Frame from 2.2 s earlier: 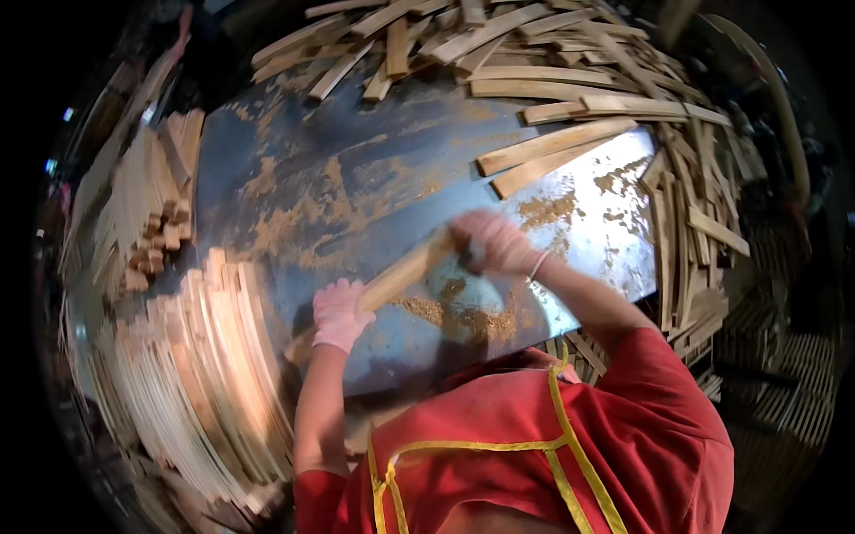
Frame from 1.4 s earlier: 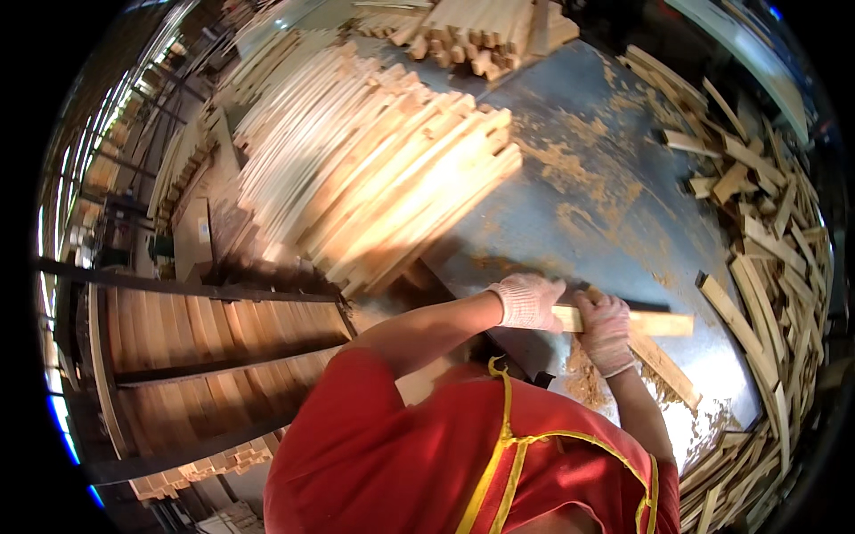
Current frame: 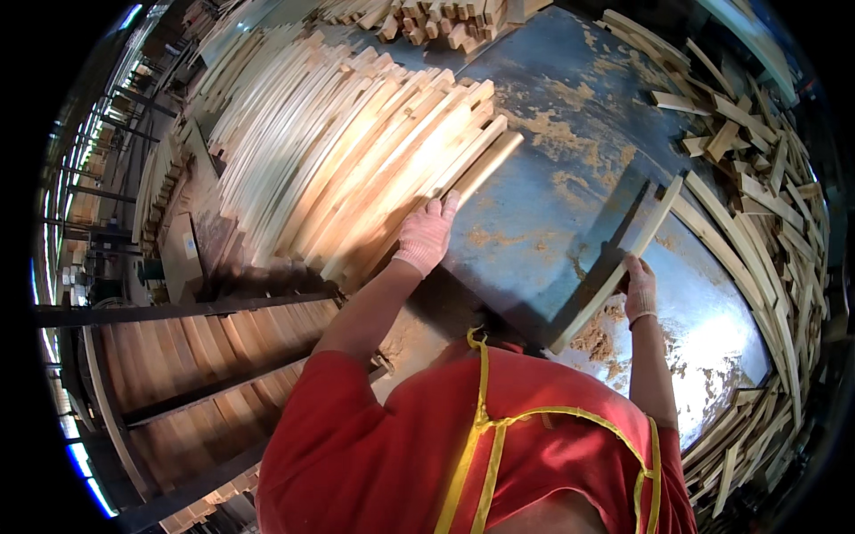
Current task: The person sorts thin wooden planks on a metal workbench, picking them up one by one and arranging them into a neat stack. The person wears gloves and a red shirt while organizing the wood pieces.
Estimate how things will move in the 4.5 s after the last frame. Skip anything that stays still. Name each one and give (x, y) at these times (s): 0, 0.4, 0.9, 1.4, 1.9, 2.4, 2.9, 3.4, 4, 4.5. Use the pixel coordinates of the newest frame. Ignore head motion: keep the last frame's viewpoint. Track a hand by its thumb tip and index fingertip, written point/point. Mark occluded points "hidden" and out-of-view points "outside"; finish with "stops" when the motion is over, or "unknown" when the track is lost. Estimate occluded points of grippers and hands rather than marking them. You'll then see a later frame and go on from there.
thin wooden plank: (452, 198) (405, 166) (442, 156) (442, 156) hidden hidden hidden hidden hidden hidden
thin wooden plank: (621, 264) (546, 235) (461, 181) (442, 191) (442, 191) (442, 191) hidden hidden hidden hidden
thin wooden plank: hidden hidden (756, 248) (715, 189) (659, 221) (504, 194) (451, 195) (451, 195) (451, 195) hidden
thin wooden plank: (721, 254) (721, 254) (721, 254) (721, 254) (721, 254) (651, 288) (606, 244) (593, 217) (573, 229) (483, 177)
thin wooden plank: hidden hidden hidden hidden (782, 288) (782, 288) (782, 288) (782, 288) (782, 288) (763, 316)
left hand: (439, 227)/(444, 198) (374, 204)/(369, 180) (440, 230)/(438, 191) (514, 258)/(515, 225) (525, 251)/(520, 222) (500, 230)/(487, 205) (584, 258)/(567, 221) (580, 282)/(571, 238) (549, 272)/(554, 251) (455, 230)/(457, 188)
right hand: (628, 254)/(621, 256) (548, 220)/(546, 221) (515, 204)/(524, 187) (723, 235)/(744, 224) (661, 297)/(680, 280) (598, 298)/(628, 270) (612, 254)/(625, 234) (679, 225)/(683, 204) (541, 279)/(540, 248) (715, 341)/(731, 344)

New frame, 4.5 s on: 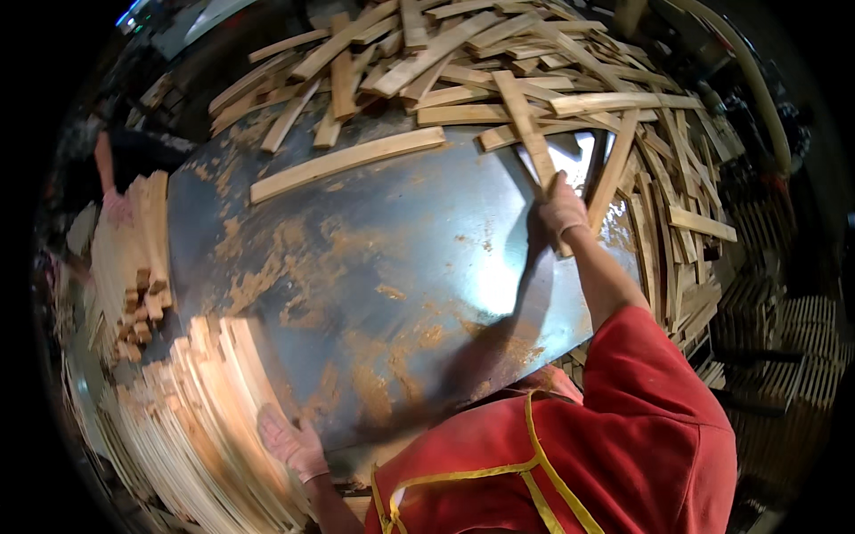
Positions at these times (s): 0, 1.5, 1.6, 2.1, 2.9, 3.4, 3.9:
thin wooden plank: (534, 154) (277, 390) (281, 404) (281, 404) (281, 404) hidden hidden
thin wooden plank: (621, 103) (621, 103) (621, 103) (506, 122) (419, 267) (369, 323) (373, 305)
thin wooden plank: hidden hidden hidden hidden (624, 181) (624, 181) (608, 188)
left hand: (300, 421)/(265, 405) (311, 437)/(278, 431) (340, 394)/(304, 385) (361, 364)/(332, 354) (386, 348)/(351, 332) (399, 388)/(376, 355) (417, 373)/(361, 343)
right hand: (541, 203)/(559, 179) (449, 322)/(445, 304) (459, 278)/(456, 262) (529, 86)/(546, 65) (458, 268)/(475, 246) (428, 357)/(417, 341) (588, 204)/(583, 206)

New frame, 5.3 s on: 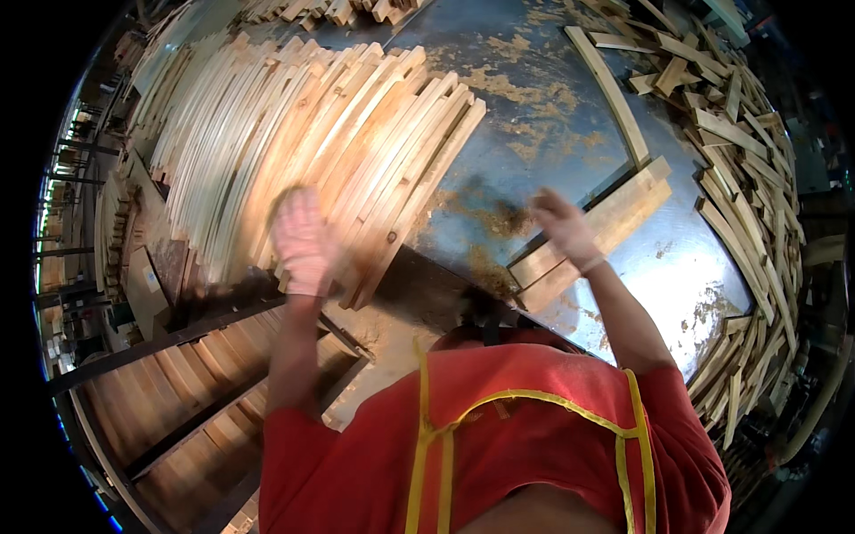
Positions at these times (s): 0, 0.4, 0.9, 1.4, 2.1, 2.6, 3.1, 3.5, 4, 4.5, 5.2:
thin wooden plank: (611, 93) (611, 93) (611, 93) (611, 93) (580, 186) (342, 147) hidden hidden hidden hidden hidden
pair of wooden planks: (594, 234) (602, 225) (564, 242) (446, 187) (442, 174) (439, 209) (439, 209) (439, 209) (439, 209) hidden hidden
thin wooden plank: hidden hidden hidden (692, 165) (692, 165) (692, 165) (626, 122) (557, 164) (553, 205) (453, 174) (438, 170)
thin wooden plank: hidden hidden hidden hidden (668, 275) (668, 275) (668, 275) (656, 274) (564, 228) (468, 182) (452, 183)
thin wooden plank: hidden hidden hidden hidden hidden hidden hidden hidden (691, 169) (691, 169) (671, 173)
left hand: (338, 223)/(311, 186) (551, 280)/(552, 237) (508, 304)/(505, 285) (448, 241)/(430, 196) (434, 230)/(430, 186) (327, 197)/(317, 163) (427, 224)/(420, 180) (536, 241)/(505, 190) (534, 289)/(515, 252) (411, 267)/(398, 225) (419, 258)/(414, 213)
right hand: (531, 213)/(538, 187) (602, 232)/(625, 229) (567, 243)/(571, 244) (470, 192)/(469, 181) (570, 217)/(560, 206) (419, 276)/(437, 244) (597, 188)/(618, 171) (637, 300)/(656, 262) (557, 221)/(561, 224) (444, 235)/(462, 209) (650, 197)/(660, 177)

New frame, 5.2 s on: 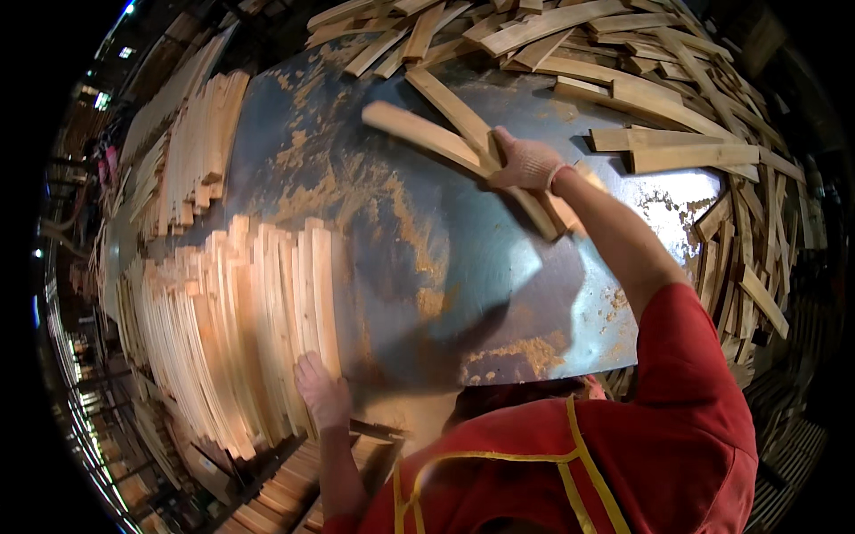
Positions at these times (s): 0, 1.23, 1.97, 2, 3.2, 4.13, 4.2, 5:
thin wooden plank: (461, 152) (507, 250) (488, 271) (477, 286) hidden hidden hidden hidden
thin wooden plank: (484, 144) (633, 177) (510, 253) (498, 268) hidden hidden hidden hidden
thin wooden plank: (695, 156) (695, 156) (503, 292) (501, 300) hidden hidden hidden hidden
pair of wooden planks: hidden hidden (704, 332) (704, 332) (688, 286) (455, 351) (434, 353) (366, 339)
thin wooden plank: hidden hidden hidden hidden (695, 302) (487, 328) (466, 325) (391, 329)
left hand: (339, 380)/(311, 353) (479, 326)/(446, 284) (490, 319)/(465, 281) (481, 328)/(455, 288) (550, 325)/(553, 278) (428, 361)/(461, 353) (406, 370)/(447, 364) (450, 352)/(415, 326)
right hand: (492, 182)/(496, 144) (673, 191)/(682, 199) (497, 319)/(500, 304) (491, 327)/(493, 316) (651, 324)/(684, 299) (495, 350)/(466, 316) (476, 347)/(452, 317) (451, 252)/(456, 222)

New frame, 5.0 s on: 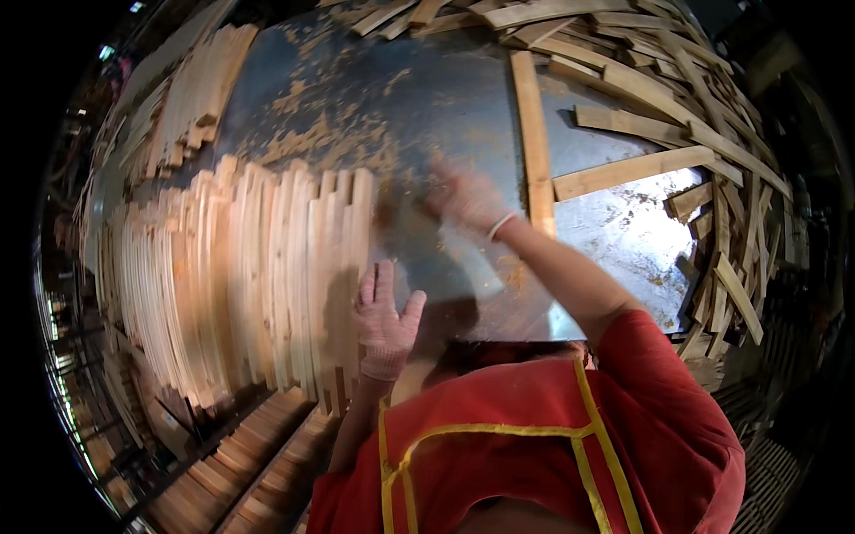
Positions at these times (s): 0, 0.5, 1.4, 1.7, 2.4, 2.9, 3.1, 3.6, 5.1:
thin wooden plank: (533, 144) (518, 158) (371, 288) (371, 275) (377, 258) hidden hidden hidden hidden
thin wooden plank: (631, 170) (628, 216) (403, 173) (401, 171) (387, 253) (380, 258) (393, 277) (391, 260) (379, 260)
thin wooden plank: hidden hidden hidden hidden hidden (371, 263) (294, 226) (223, 288) hidden
thin wooden plank: hidden hidden (597, 201) (597, 201) (597, 201) (597, 201) (597, 201) (597, 201) (438, 266)
pair of wooden planks: hidden hidden hidden hidden hidden hidden (491, 153) (491, 153) (487, 237)
left hand: (417, 297)/(386, 265) (504, 266)/(480, 220) (392, 338)/(355, 310) (386, 332)/(353, 307) (378, 322)/(358, 306) (372, 293)/(356, 284) (298, 252)/(296, 252) (222, 293)/(209, 288) (443, 329)/(433, 318)
right hand: (432, 199)/(440, 173) (632, 188)/(658, 182) (395, 267)/(391, 237) (453, 177)/(449, 139) (390, 239)/(389, 229) (415, 206)/(419, 172) (403, 301)/(405, 261) (384, 317)/(401, 283) (484, 266)/(491, 249)

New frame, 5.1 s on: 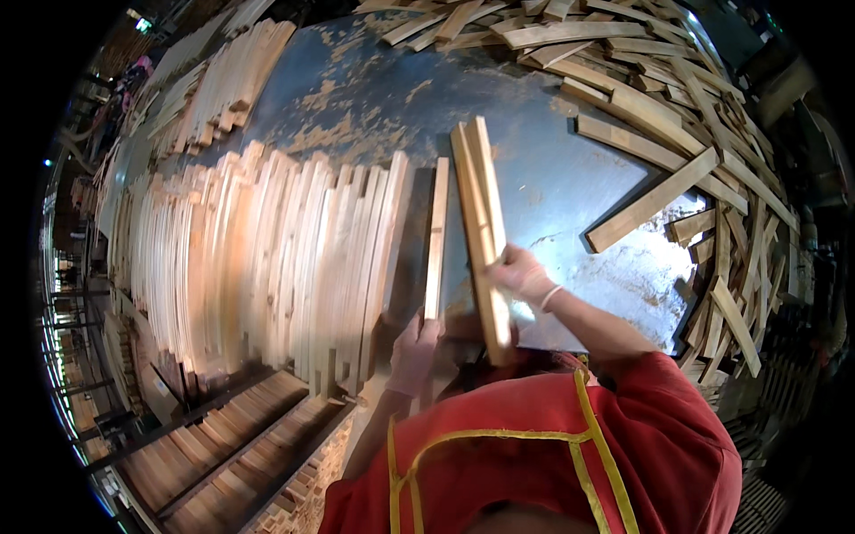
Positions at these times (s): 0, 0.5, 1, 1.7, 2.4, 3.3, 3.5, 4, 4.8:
thin wooden plank: (434, 260) (384, 260) (384, 260) hidden hidden hidden hidden hidden hidden
pair of wooden planks: (482, 238) (402, 264) (403, 267) (403, 267) hidden hidden hidden hidden hidden
thin wooden plank: (655, 200) (655, 200) (587, 237) (514, 259) (415, 260) (429, 272) (429, 272) hidden hidden
thin wooden plank: (655, 154) (655, 154) (637, 192) (545, 211) (424, 260) (452, 268) (452, 268) hidden hidden
thin wooden plank: hidden hidden (653, 157) (653, 157) hidden (622, 288) (553, 255) (437, 279) (419, 254)
thin wooden plank: hidden hidden hidden hidden (668, 162) (660, 156) (643, 147) (496, 278) (431, 252)
left hand: (436, 325)/(428, 315) (403, 329)/(378, 296) (512, 303)/(501, 259) (468, 363)/(456, 336) (436, 334)/(411, 297) (560, 315)/(561, 276) (519, 335)/(503, 313) (439, 355)/(437, 330) (430, 324)/(423, 295)
right hand: (480, 269)/(490, 255) (539, 255)/(527, 222) (615, 196)/(608, 158) (559, 232)/(575, 189) (474, 273)/(475, 247) (662, 160)/(670, 125) (644, 182)/(642, 145) (489, 280)/(493, 256) (508, 134)/(497, 110)

